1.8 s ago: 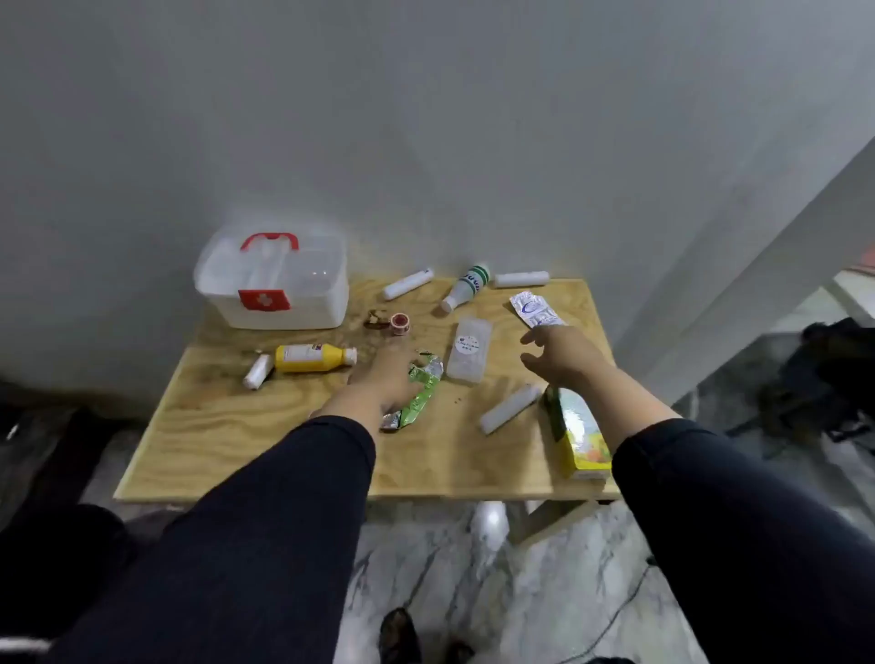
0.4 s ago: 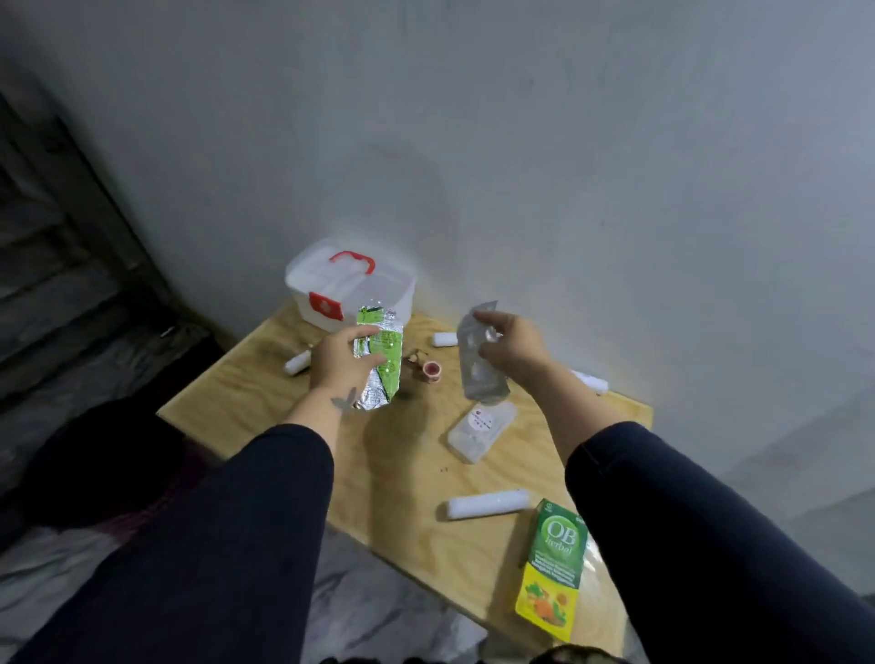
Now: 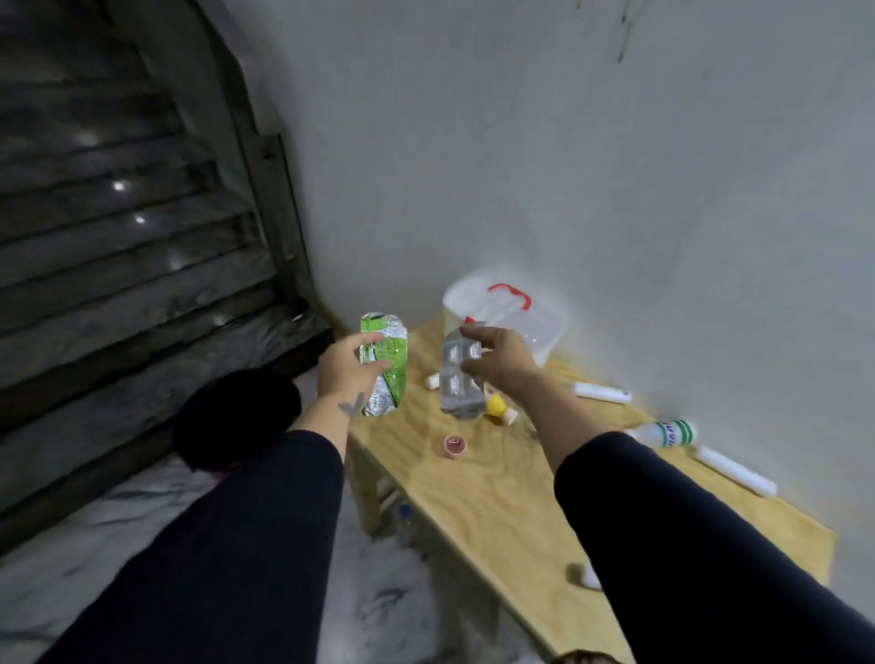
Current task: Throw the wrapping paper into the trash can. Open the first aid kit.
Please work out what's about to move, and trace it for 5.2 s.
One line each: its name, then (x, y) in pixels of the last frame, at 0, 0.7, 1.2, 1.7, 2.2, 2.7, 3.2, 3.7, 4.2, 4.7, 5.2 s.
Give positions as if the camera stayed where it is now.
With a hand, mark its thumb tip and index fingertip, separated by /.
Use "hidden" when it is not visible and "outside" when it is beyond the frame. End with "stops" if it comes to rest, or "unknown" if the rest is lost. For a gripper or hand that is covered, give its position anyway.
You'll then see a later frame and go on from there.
green foil wrapper: (384, 364) (168, 370) (185, 374) (205, 394) hidden hidden hidden hidden hidden hidden hidden
silver foil wrapper: (462, 374) (202, 358) (207, 357) hidden hidden hidden hidden hidden hidden hidden hidden
translucent first aid kit with red latch: (506, 315) (506, 315) (506, 315) (506, 315) (506, 315) (506, 315) (506, 315) (500, 328) (498, 323) (488, 317) (501, 319)
left hand: (388, 362)/(384, 335) (168, 366)/(165, 351) (181, 369)/(181, 361) (205, 392)/(202, 388) (218, 317)/(231, 306) (353, 283)/(373, 269) (457, 313)/(487, 284) (456, 310)/(489, 281) (460, 309)/(488, 279) (472, 276)/(499, 247) (504, 235)/(523, 216)
right hand: (470, 368)/(462, 330) (209, 353)/(212, 331) (213, 356)/(216, 344) (224, 382)/(234, 370) (238, 320)/(250, 307) (382, 292)/(400, 273) (470, 324)/(494, 293) (473, 344)/(498, 307) (472, 339)/(487, 313) (504, 317)/(555, 284) (501, 339)/(544, 338)

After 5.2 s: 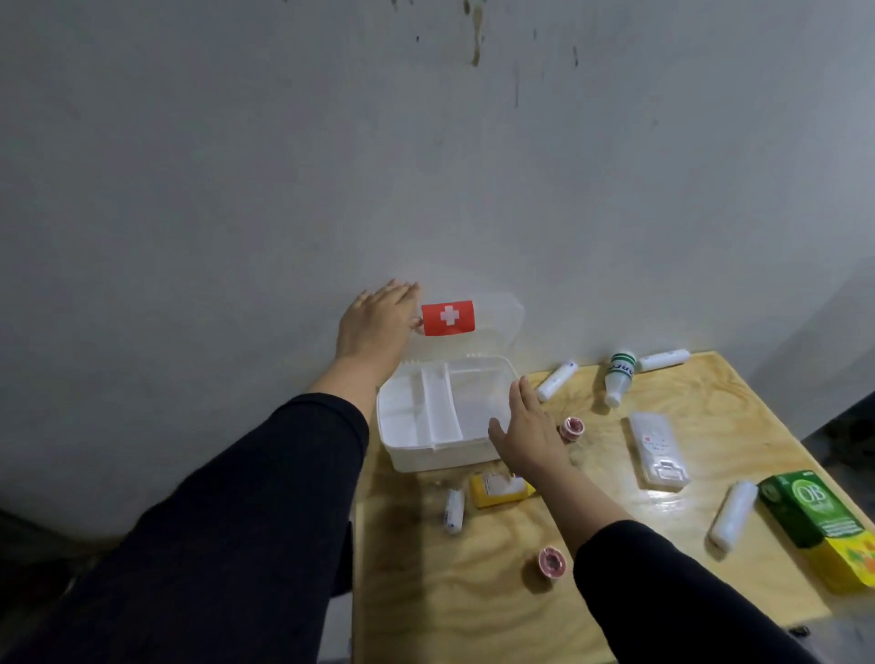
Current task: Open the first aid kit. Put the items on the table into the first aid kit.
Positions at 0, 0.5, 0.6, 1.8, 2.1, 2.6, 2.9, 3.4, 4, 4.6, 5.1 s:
green and yellow medicine box: (820, 527) (820, 527) (820, 527) (846, 528) outside (754, 413) (604, 395) (486, 408) (471, 410) (484, 427) (484, 427)
small clear plastic case: (658, 450) (658, 450) (658, 450) (658, 450) (658, 450) (658, 450) (658, 450) (658, 450) (658, 450) (658, 450) (661, 433)
left hand: (414, 311)/(412, 276) (412, 306)/(420, 269) (434, 309)/(446, 275) (802, 553)/(781, 522) (801, 537)/(775, 506) (663, 447)/(654, 413) (536, 447)/(507, 404) (477, 441)/(428, 396) stops
right hand: (492, 416)/(518, 380) (498, 416)/(526, 379) (509, 412)/(530, 379) (841, 572)/(852, 545) outside (761, 431)/(754, 389) (621, 403)/(604, 361) (493, 410)/(481, 385) (478, 405)/(463, 390) (639, 430)/(638, 420) (664, 453)/(674, 437)

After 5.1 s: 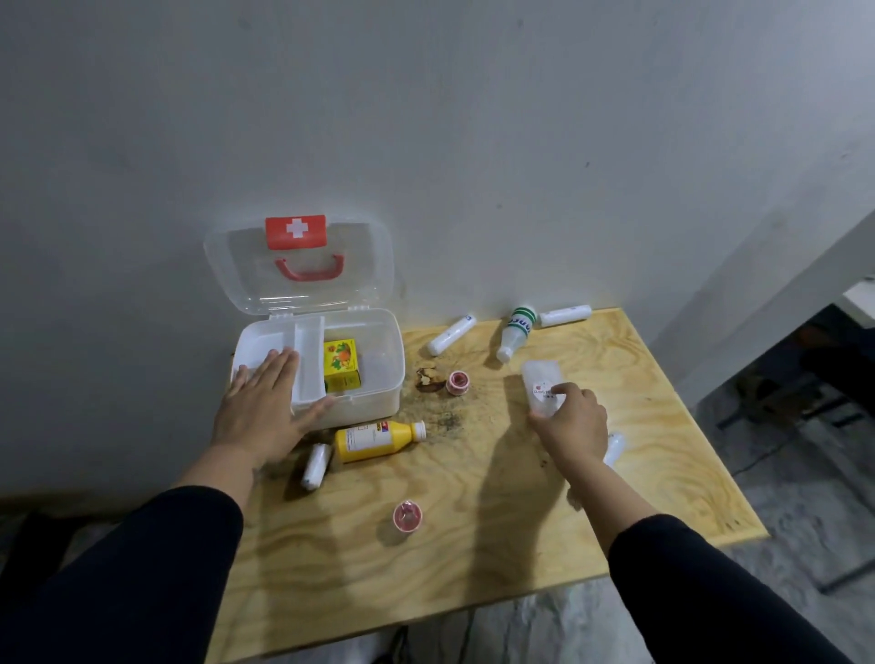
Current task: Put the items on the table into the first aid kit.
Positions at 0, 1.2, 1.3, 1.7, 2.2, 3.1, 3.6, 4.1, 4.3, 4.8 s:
small clear plastic case: (543, 387) (349, 354) (346, 357) stops
yellow bottle with white cap: (377, 440) (377, 440) (377, 440) (377, 440) (377, 440) (445, 381) (387, 313) (375, 357) (376, 355) (377, 349)
left hand: (328, 395)/(292, 346) (327, 399)/(292, 345) (332, 399)/(291, 345) (330, 397)/(290, 346) (330, 397)/(290, 350) (330, 397)/(292, 350) (331, 396)/(290, 348) (331, 397)/(291, 347) (332, 393)/(293, 347) (448, 334)/(433, 302)
right hand: (539, 407)/(554, 391) (360, 362)/(343, 344) (351, 362)/(337, 348) (344, 356)/(332, 336) (421, 386)/(427, 371) (458, 343)/(455, 332) (395, 277)/(389, 264) (383, 334)/(369, 321) (373, 332)/(367, 315) (506, 325)/(488, 312)

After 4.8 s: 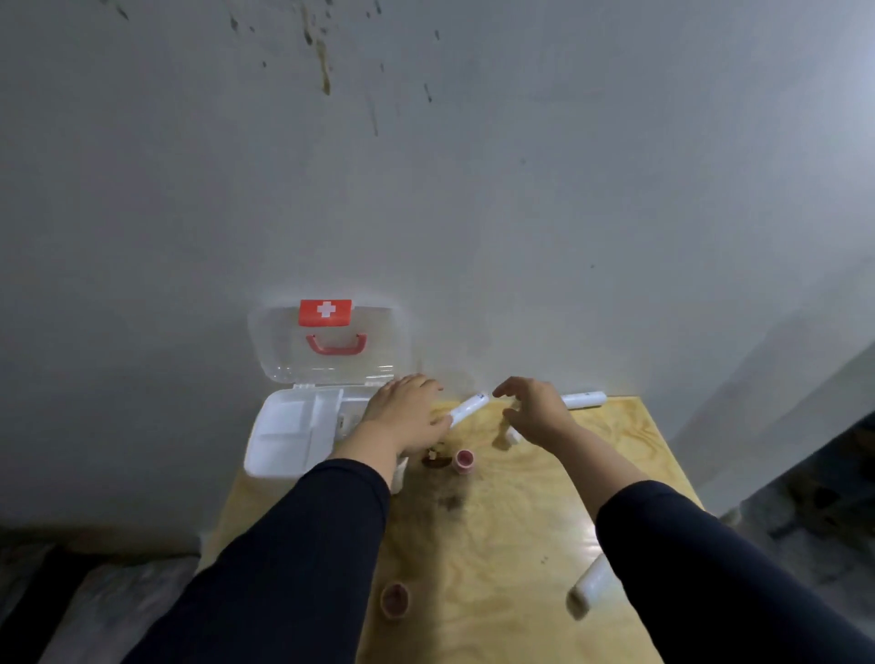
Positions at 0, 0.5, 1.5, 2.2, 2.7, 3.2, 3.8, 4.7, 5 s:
white bottle with green label: (514, 433) (527, 421) (483, 360) (381, 435) (385, 441) (388, 432) stops
white bandage roll: (591, 585) (591, 585) (591, 585) (591, 585) (591, 585) (591, 585) (592, 581) (617, 401) (627, 394)
left hand: (452, 415)/(443, 381) (506, 431)/(489, 406) (443, 396)/(426, 358) (372, 458)/(336, 409) (371, 455)/(336, 407) (466, 435)/(473, 395) (523, 510)/(528, 466) (535, 422)/(521, 393) (528, 418)/(516, 391)
right hand: (511, 409)/(495, 394) (532, 424)/(506, 418) (464, 342)/(471, 317) (374, 421)/(381, 397) (377, 433)/(380, 409) (509, 446)/(520, 422) (605, 549)/(604, 539) (575, 398)/(611, 393) (556, 395)/(609, 392)

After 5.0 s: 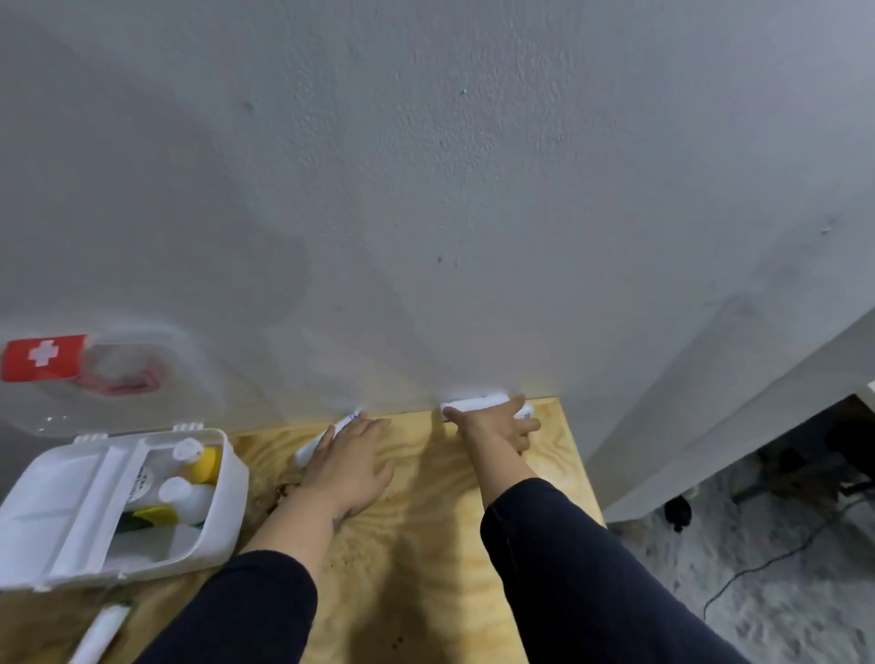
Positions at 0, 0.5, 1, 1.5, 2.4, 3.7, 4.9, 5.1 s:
white bandage roll: (520, 412) (505, 409) (435, 428) (420, 439) (317, 446) (82, 542) (101, 532) (101, 532)
white bandage roll: (474, 405) (457, 404) (425, 413) (422, 421) (321, 399) (115, 531) (139, 557) (139, 557)
short white bandage roll: (100, 634) (100, 634) (100, 634) (100, 634) (100, 634) (100, 634) (243, 595) (307, 533)
left hand: (395, 452)/(389, 411) (386, 457)/(383, 415) (379, 453)/(377, 411) (368, 452)/(363, 411) (247, 443)/(250, 384) (80, 564)/(68, 496) (72, 556)/(74, 490) (96, 544)/(88, 477)
right hand: (444, 411)/(516, 398) (460, 410)/(492, 402) (465, 442)/(440, 404) (430, 437)/(420, 402) (299, 412)/(310, 357) (104, 548)/(97, 501) (219, 605)/(214, 594) (295, 521)/(284, 514)

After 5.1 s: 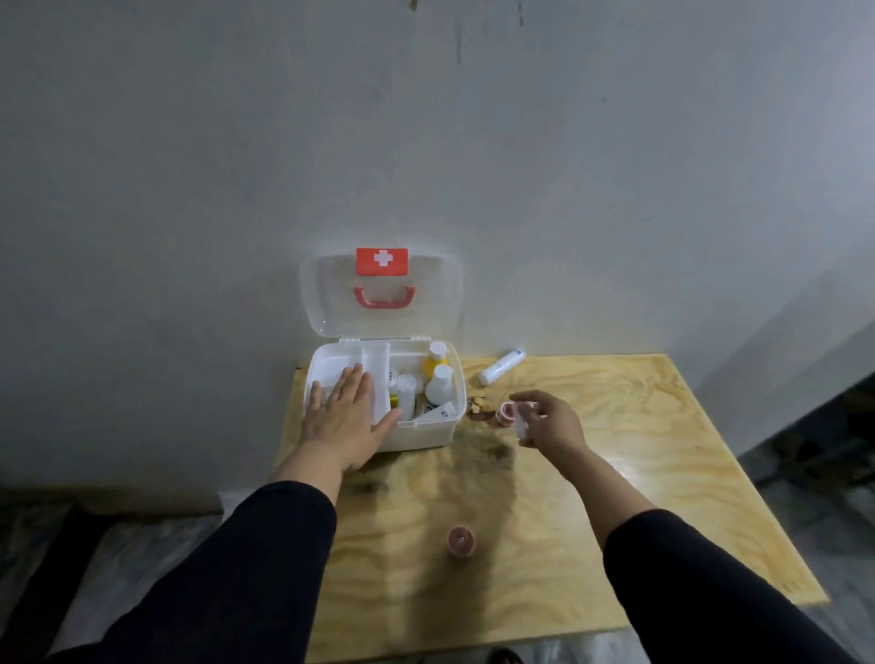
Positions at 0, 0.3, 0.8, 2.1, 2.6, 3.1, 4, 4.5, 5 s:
white bandage roll: (500, 367) (500, 367) (500, 372) (379, 379) (371, 373) stops
short white bandage roll: (524, 419) (523, 385) hidden hidden (334, 399) hidden hidden hidden hidden
small red and white tape roll: (461, 541) (461, 541) (461, 541) (461, 541) (461, 541) (461, 541) (505, 447) (488, 390) (470, 329)
small red and white tape roll: (506, 412) (506, 412) (506, 412) (506, 412) (506, 412) (506, 412) (506, 412) (506, 411) (484, 320)
left hand: (397, 403)/(367, 364) (400, 401)/(366, 360) (400, 400)/(367, 364) (370, 414)/(317, 357) (333, 420)/(317, 362) (365, 403)/(356, 349) (390, 408)/(378, 362) (382, 401)/(369, 352) (375, 395)/(341, 343)
right hand: (521, 406)/(510, 402) (517, 357)/(523, 359) (511, 356)/(520, 351) (379, 366)/(382, 342) (348, 398)/(327, 380) (373, 396)/(371, 381) (495, 454)/(494, 436) (504, 409)/(500, 401) (461, 328)/(467, 312)

